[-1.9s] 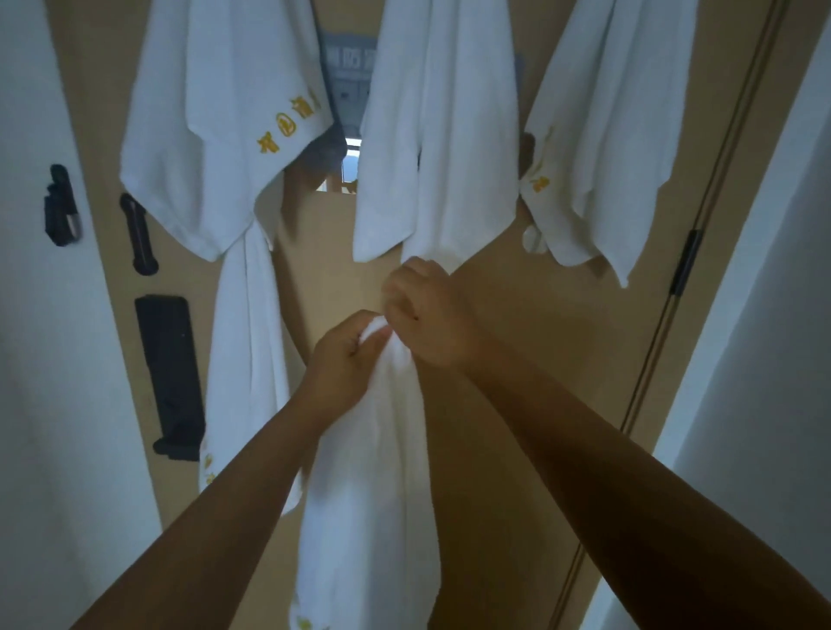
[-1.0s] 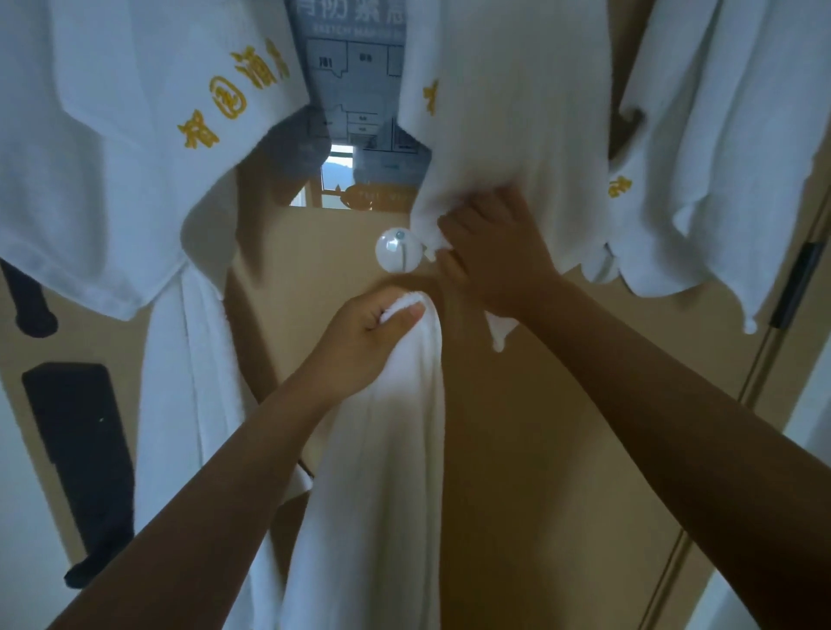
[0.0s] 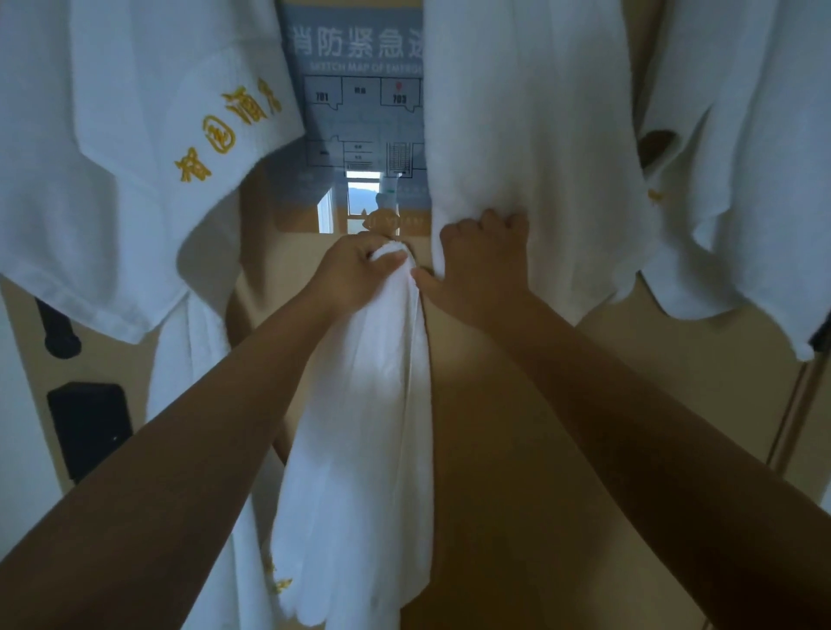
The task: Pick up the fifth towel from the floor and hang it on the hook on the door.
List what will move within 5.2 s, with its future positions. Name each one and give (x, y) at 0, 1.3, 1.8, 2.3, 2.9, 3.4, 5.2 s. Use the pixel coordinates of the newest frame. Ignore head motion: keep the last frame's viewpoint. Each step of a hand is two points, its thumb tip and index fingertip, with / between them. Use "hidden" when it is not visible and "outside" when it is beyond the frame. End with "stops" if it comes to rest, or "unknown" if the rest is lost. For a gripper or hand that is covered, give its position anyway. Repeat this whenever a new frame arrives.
white hand towel with gold lettering: (361, 448) (383, 452) (378, 467) (381, 471) (403, 456) (395, 446) outside
large white bath towel: (535, 136) (531, 179) (506, 279) stops
left hand: (401, 250)/(402, 264) (383, 257)/(380, 281) (366, 371)/(375, 390) (369, 456)/(338, 434) (385, 511)/(358, 507) (378, 538)/(356, 514) unknown
right hand: (416, 260)/(454, 241) (439, 293)/(449, 286) (423, 377)/(426, 369) (441, 436)/(442, 399) (436, 489)/(443, 491) (414, 537)/(418, 503) unknown

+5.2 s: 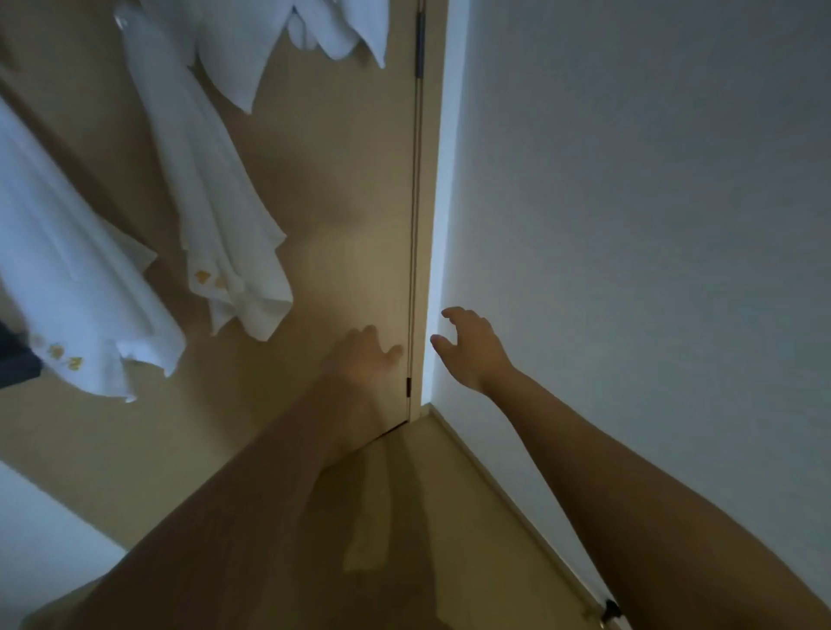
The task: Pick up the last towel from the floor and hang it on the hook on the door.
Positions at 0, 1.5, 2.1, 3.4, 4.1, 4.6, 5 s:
left hand: (400, 340)/(379, 340) outside outside outside outside outside outside
right hand: (432, 332)/(443, 306) outside outside outside outside outside outside

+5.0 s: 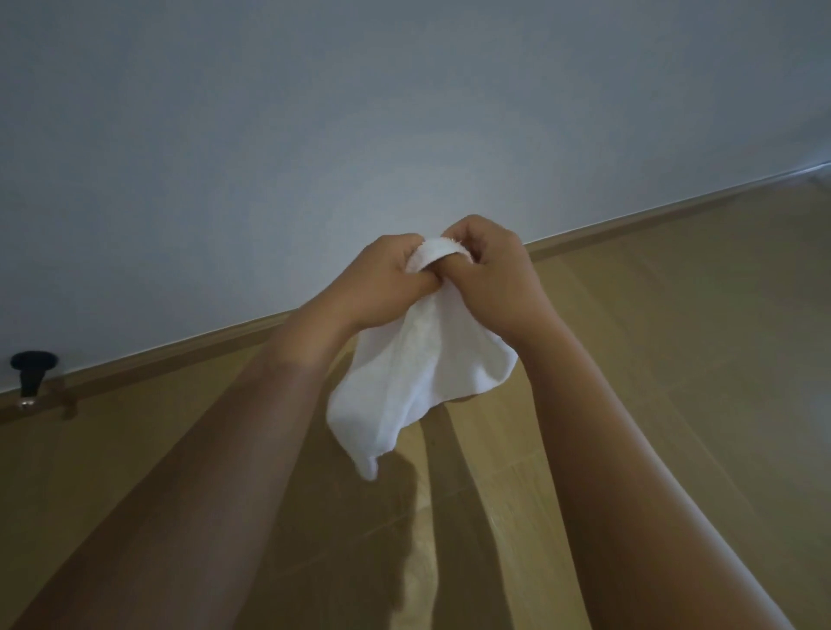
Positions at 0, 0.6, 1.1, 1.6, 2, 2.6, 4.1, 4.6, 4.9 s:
plain white hand towel: (413, 351) (399, 275) hidden hidden hidden hidden hidden hidden hidden
left hand: (439, 269)/(435, 276) outside unknown
right hand: (436, 247)/(435, 252) outside unknown

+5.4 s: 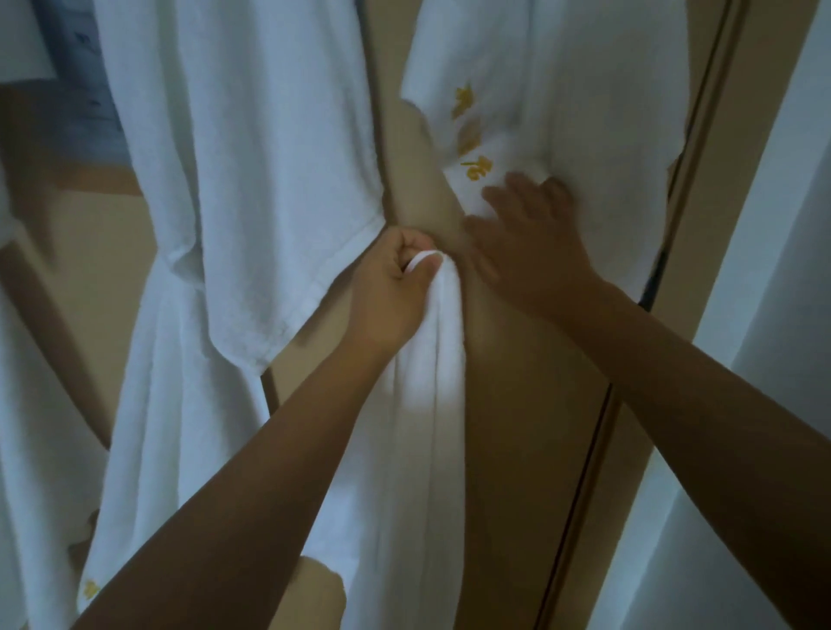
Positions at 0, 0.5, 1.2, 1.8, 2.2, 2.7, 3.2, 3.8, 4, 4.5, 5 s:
plain white hand towel: (400, 448) (400, 428) (400, 433) (405, 449) (400, 464) (396, 469) (403, 460) (399, 444) (403, 431) (400, 428) (387, 441)
large white bath towel with gold lettering: (558, 123) (567, 139) (544, 151) (512, 286) stops
left hand: (433, 254)/(432, 251) (410, 231)/(416, 227) (413, 232)/(422, 227) (404, 251)/(410, 254) (398, 315)/(404, 289) (381, 327)/(399, 338) (409, 438)/(378, 399) (387, 470)/(327, 428) (370, 486)/(372, 480) (369, 460)/(342, 473) (341, 570)/(295, 543)
right hand: (476, 245)/(483, 233) (446, 255)/(462, 256) (448, 265)/(451, 269) (444, 290)/(440, 281) (430, 316)/(420, 321) (438, 338)/(441, 373) (404, 431)/(426, 394) (426, 448)/(433, 428) (427, 475)/(419, 448) (445, 471)/(436, 476) (440, 522)/(450, 504)

